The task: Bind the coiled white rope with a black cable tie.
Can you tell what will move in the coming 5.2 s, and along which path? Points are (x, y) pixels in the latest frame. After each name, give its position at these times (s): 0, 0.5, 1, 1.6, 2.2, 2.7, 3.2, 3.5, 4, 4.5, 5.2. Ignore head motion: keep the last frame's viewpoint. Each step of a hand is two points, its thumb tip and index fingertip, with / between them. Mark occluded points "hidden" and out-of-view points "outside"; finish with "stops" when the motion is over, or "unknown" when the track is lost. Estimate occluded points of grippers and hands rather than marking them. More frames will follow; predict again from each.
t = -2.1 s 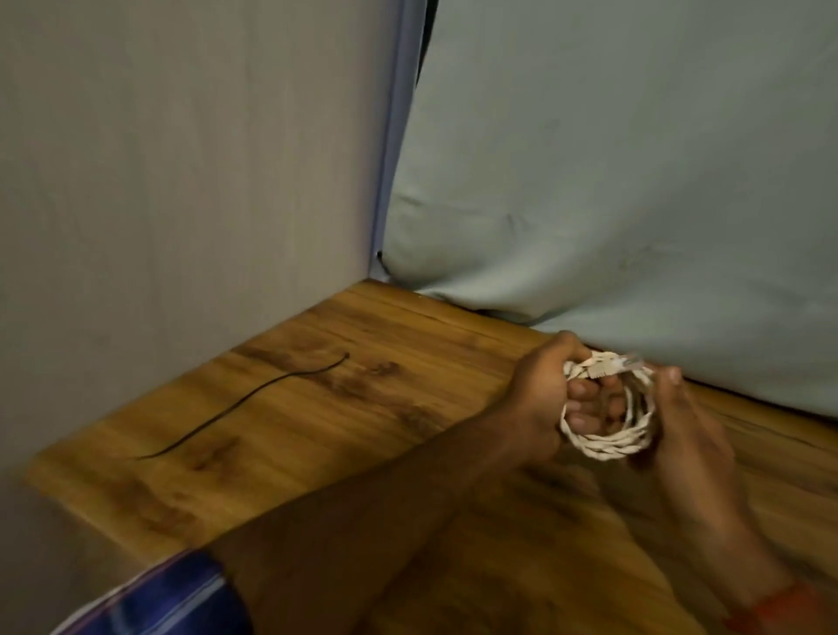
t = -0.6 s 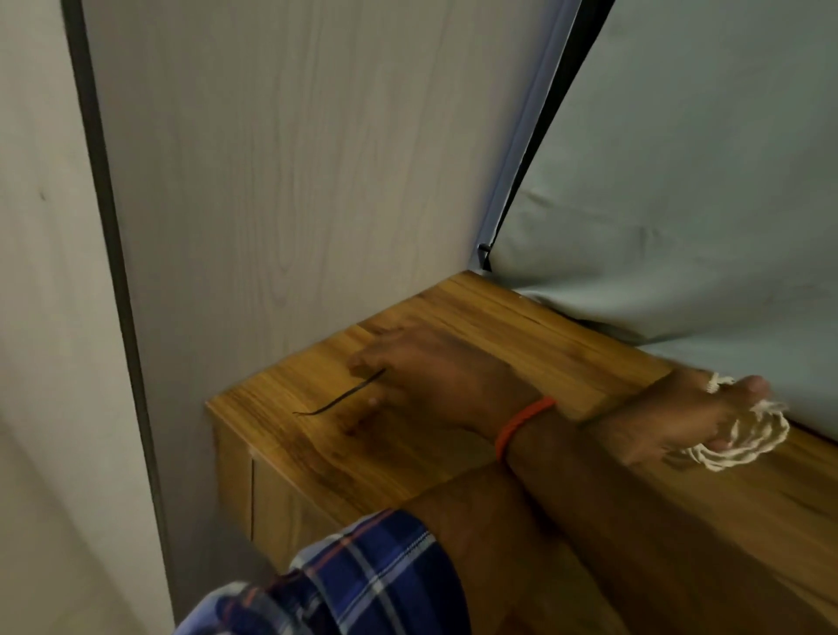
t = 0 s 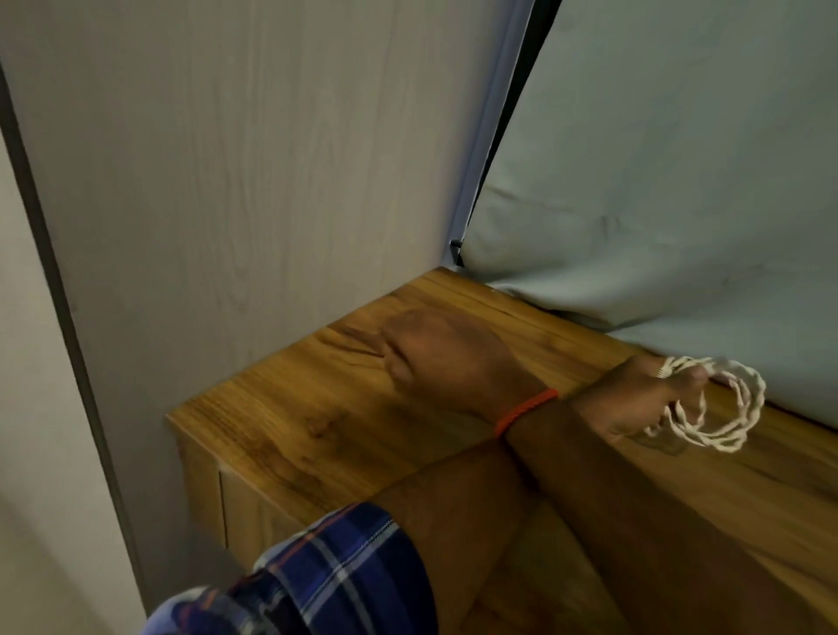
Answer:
coiled white twisted rope: hidden (687, 382) (668, 374) (667, 381) (651, 379) (665, 359) (682, 358) (675, 364) (673, 373) (663, 370) (653, 372)
black cable tie: (466, 375) outside (759, 518) (726, 475) (689, 474) (629, 464) (643, 474) (620, 443) (621, 450) (647, 331) (630, 465)

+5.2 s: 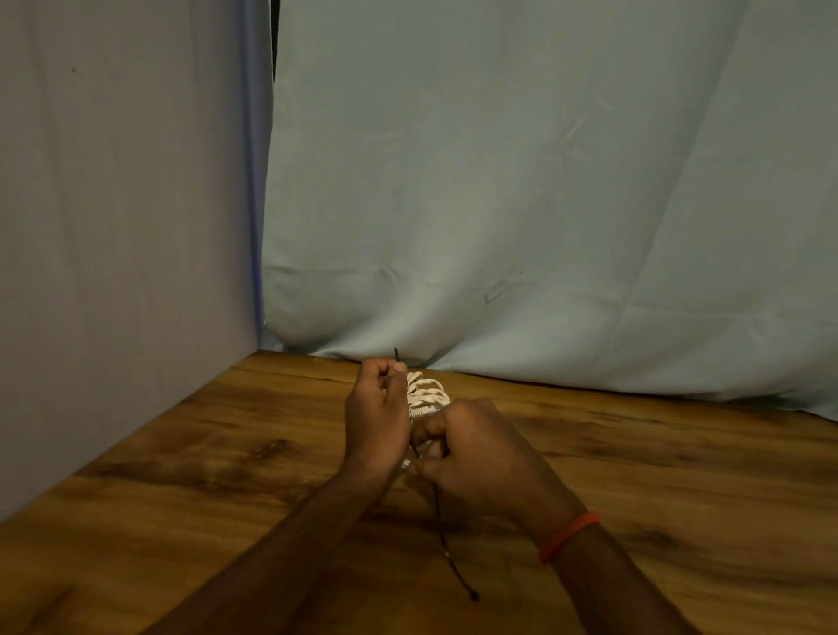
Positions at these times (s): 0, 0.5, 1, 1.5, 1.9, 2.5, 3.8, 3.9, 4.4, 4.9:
coiled white twisted rope: (426, 403) (418, 415) (433, 434) (450, 456) stops
black cable tie: (436, 498) (447, 441) (464, 393) (470, 438) (460, 438) (455, 439) (449, 436) stops
left hand: (397, 361)/(403, 371) (396, 361)/(400, 371) (408, 370)/(413, 380) (445, 387)/(450, 393) stops
right hand: (410, 463)/(429, 471) (447, 435)/(426, 423) (490, 341)/(482, 335) (461, 377)/(478, 375) (462, 378)/(462, 365) (460, 372)/(459, 369) (463, 371)/(461, 370) (461, 373)/(459, 372) (461, 374)/(459, 374) (459, 379)/(457, 378)

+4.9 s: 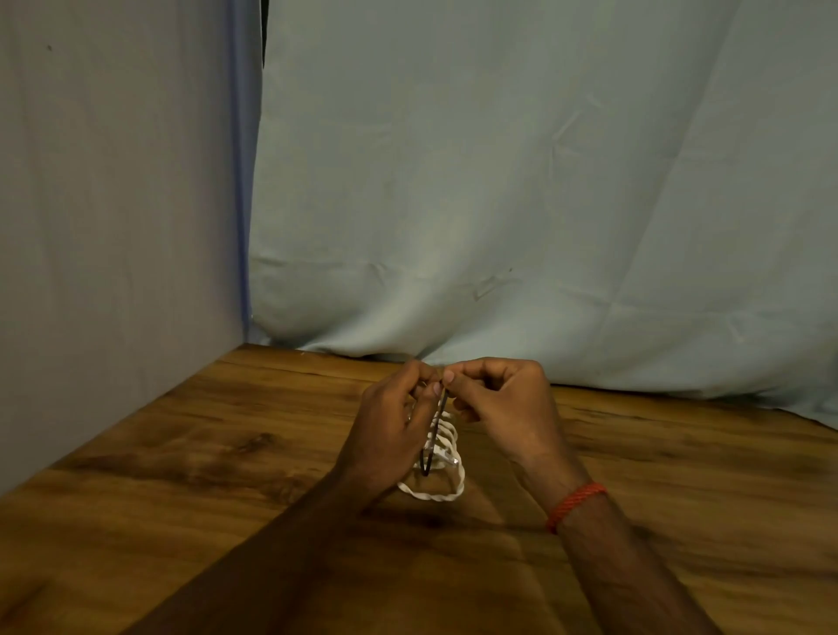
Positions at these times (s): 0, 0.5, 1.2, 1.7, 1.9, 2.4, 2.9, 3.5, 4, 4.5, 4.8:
coiled white twisted rope: (436, 454) (433, 458) (436, 463) (436, 466) (437, 467) (435, 474) (435, 467) (438, 466) (454, 474) (435, 469) (429, 449)
black cable tie: (433, 432) (431, 435) (454, 434) (430, 439) (428, 433) (433, 447) (423, 454) (426, 446) (507, 377) (446, 407) (417, 397)
left hand: (436, 381)/(441, 387) (440, 380)/(445, 384) (438, 383)/(443, 393) (438, 381)/(447, 393) (444, 388)/(458, 392) (454, 394)/(464, 387) (453, 385)/(468, 381) (449, 382)/(464, 380) (468, 409)/(470, 414) (448, 396)/(438, 411) (416, 384)/(418, 400)
right hand: (446, 374)/(444, 373) (447, 368)/(446, 365) (452, 372)/(451, 363) (448, 374)/(443, 377) (460, 371)/(461, 376) (457, 375)/(458, 388) (466, 363)/(471, 376) (475, 369)/(470, 379) (595, 310)/(583, 324) (440, 373)/(432, 385) (413, 430)/(420, 408)

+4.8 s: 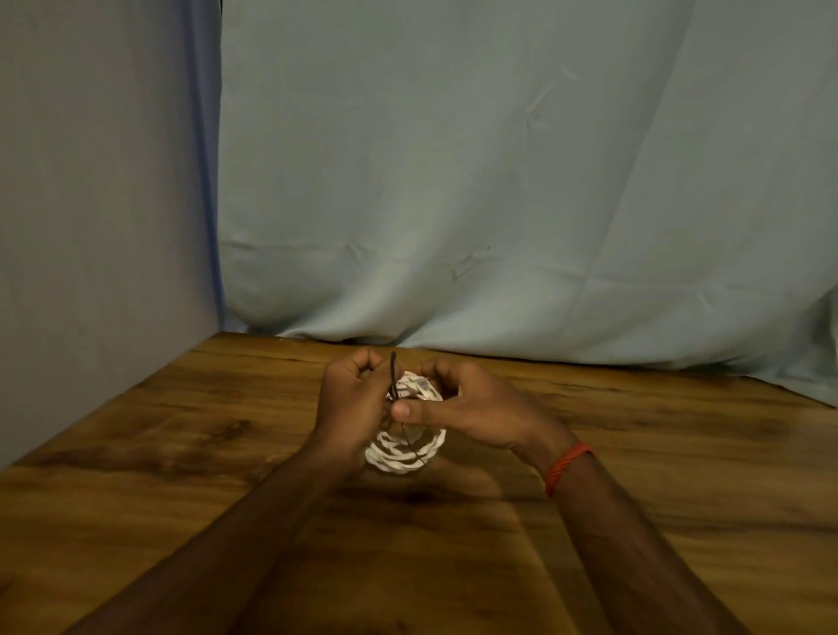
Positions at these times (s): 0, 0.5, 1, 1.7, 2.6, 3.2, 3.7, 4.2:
coiled white twisted rope: (407, 427) (402, 415) (399, 401) (396, 403) (387, 381) (385, 382) (399, 386) (437, 434)
black cable tie: (394, 376) (364, 324) (351, 311) (355, 327) (308, 329) (310, 316) (345, 301) (432, 314)
left hand: (394, 363)/(396, 379) (377, 362)/(381, 369) (383, 350)/(393, 358) (377, 360)/(393, 365) (355, 351)/(357, 374) (350, 343)/(359, 355) (371, 338)/(382, 355) (426, 364)/(436, 376)
right hand: (390, 408)/(398, 387) (406, 361)/(394, 375) (415, 351)/(409, 351) (408, 350)/(410, 351) (408, 353)/(403, 350) (411, 350)/(416, 315) (415, 334)/(405, 344) (431, 323)/(417, 341)

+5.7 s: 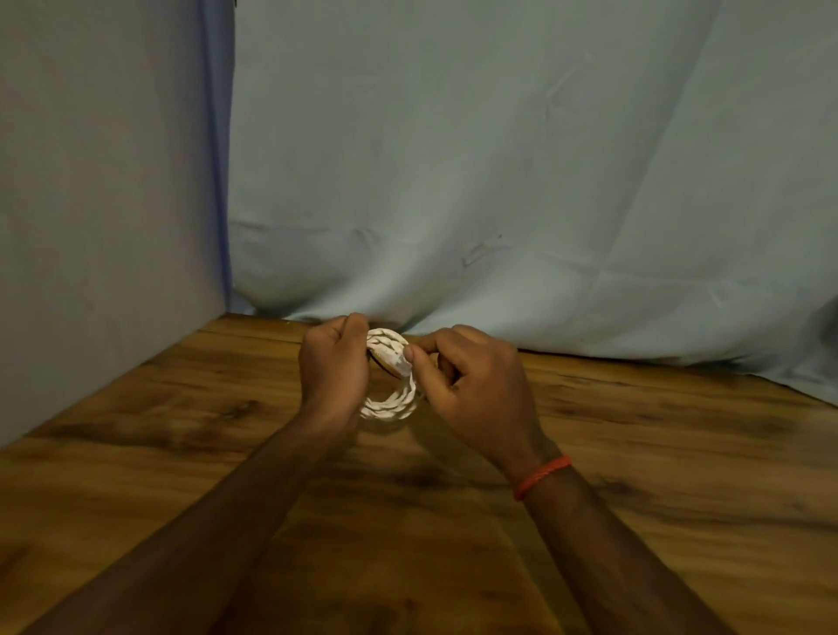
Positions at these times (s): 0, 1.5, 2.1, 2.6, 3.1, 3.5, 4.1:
coiled white twisted rope: (388, 374) (400, 351) (418, 408) (428, 414) (430, 417) (435, 422) (448, 426)
black cable tie: (426, 356) hidden (413, 363) (428, 341) (445, 324) (451, 317) (469, 326)
left hand: (357, 320)/(369, 351) (375, 310)/(378, 328) (407, 332)/(402, 365) (430, 348)/(412, 373) (434, 350)/(437, 368) (437, 349)/(435, 368) (453, 360)/(441, 383)
right hand: (415, 343)/(418, 356) (385, 378)/(415, 410) (428, 333)/(422, 351) (443, 323)/(435, 335) (428, 332)/(426, 349) (430, 325)/(448, 343) (444, 333)/(456, 353)

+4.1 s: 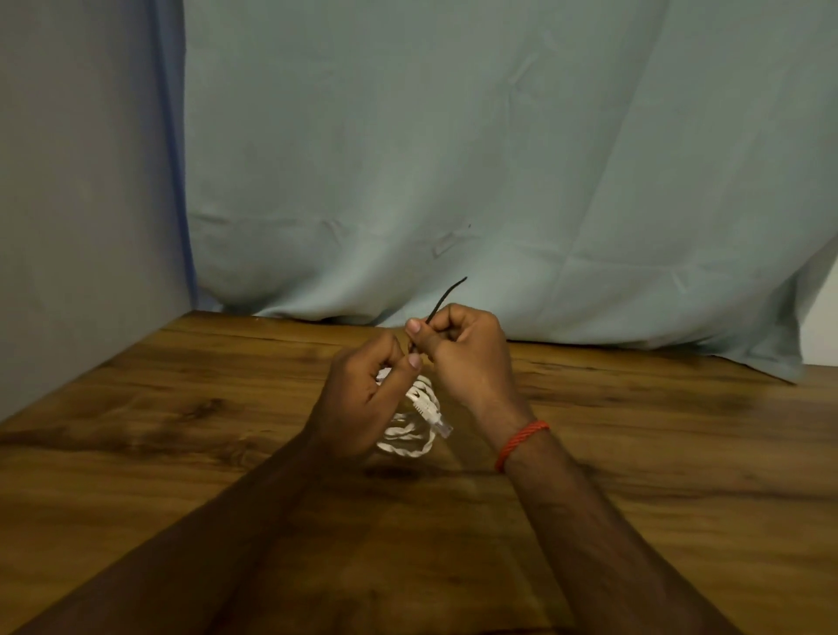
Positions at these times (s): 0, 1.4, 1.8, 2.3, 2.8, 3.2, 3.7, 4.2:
coiled white twisted rope: (411, 415) (378, 387) (378, 406) (361, 417) (355, 422) (380, 388) (400, 359) (392, 362)
black cable tie: (432, 314) (364, 368) (373, 389) (357, 367) (369, 348) (379, 332) (398, 319) (399, 322)
left hand: (416, 349)/(403, 373) (356, 328)/(353, 362) (362, 344)/(372, 375) (359, 353)/(379, 373) (364, 352)/(370, 360) (371, 337)/(385, 349) (390, 327)/(401, 305) (393, 328)/(405, 309)
right hand: (408, 322)/(420, 342) (363, 373)/(388, 364) (378, 377)/(379, 338) (363, 393)/(349, 390) (347, 384)/(339, 390) (383, 328)/(388, 316) (411, 314)/(410, 300) (401, 323)/(405, 317)

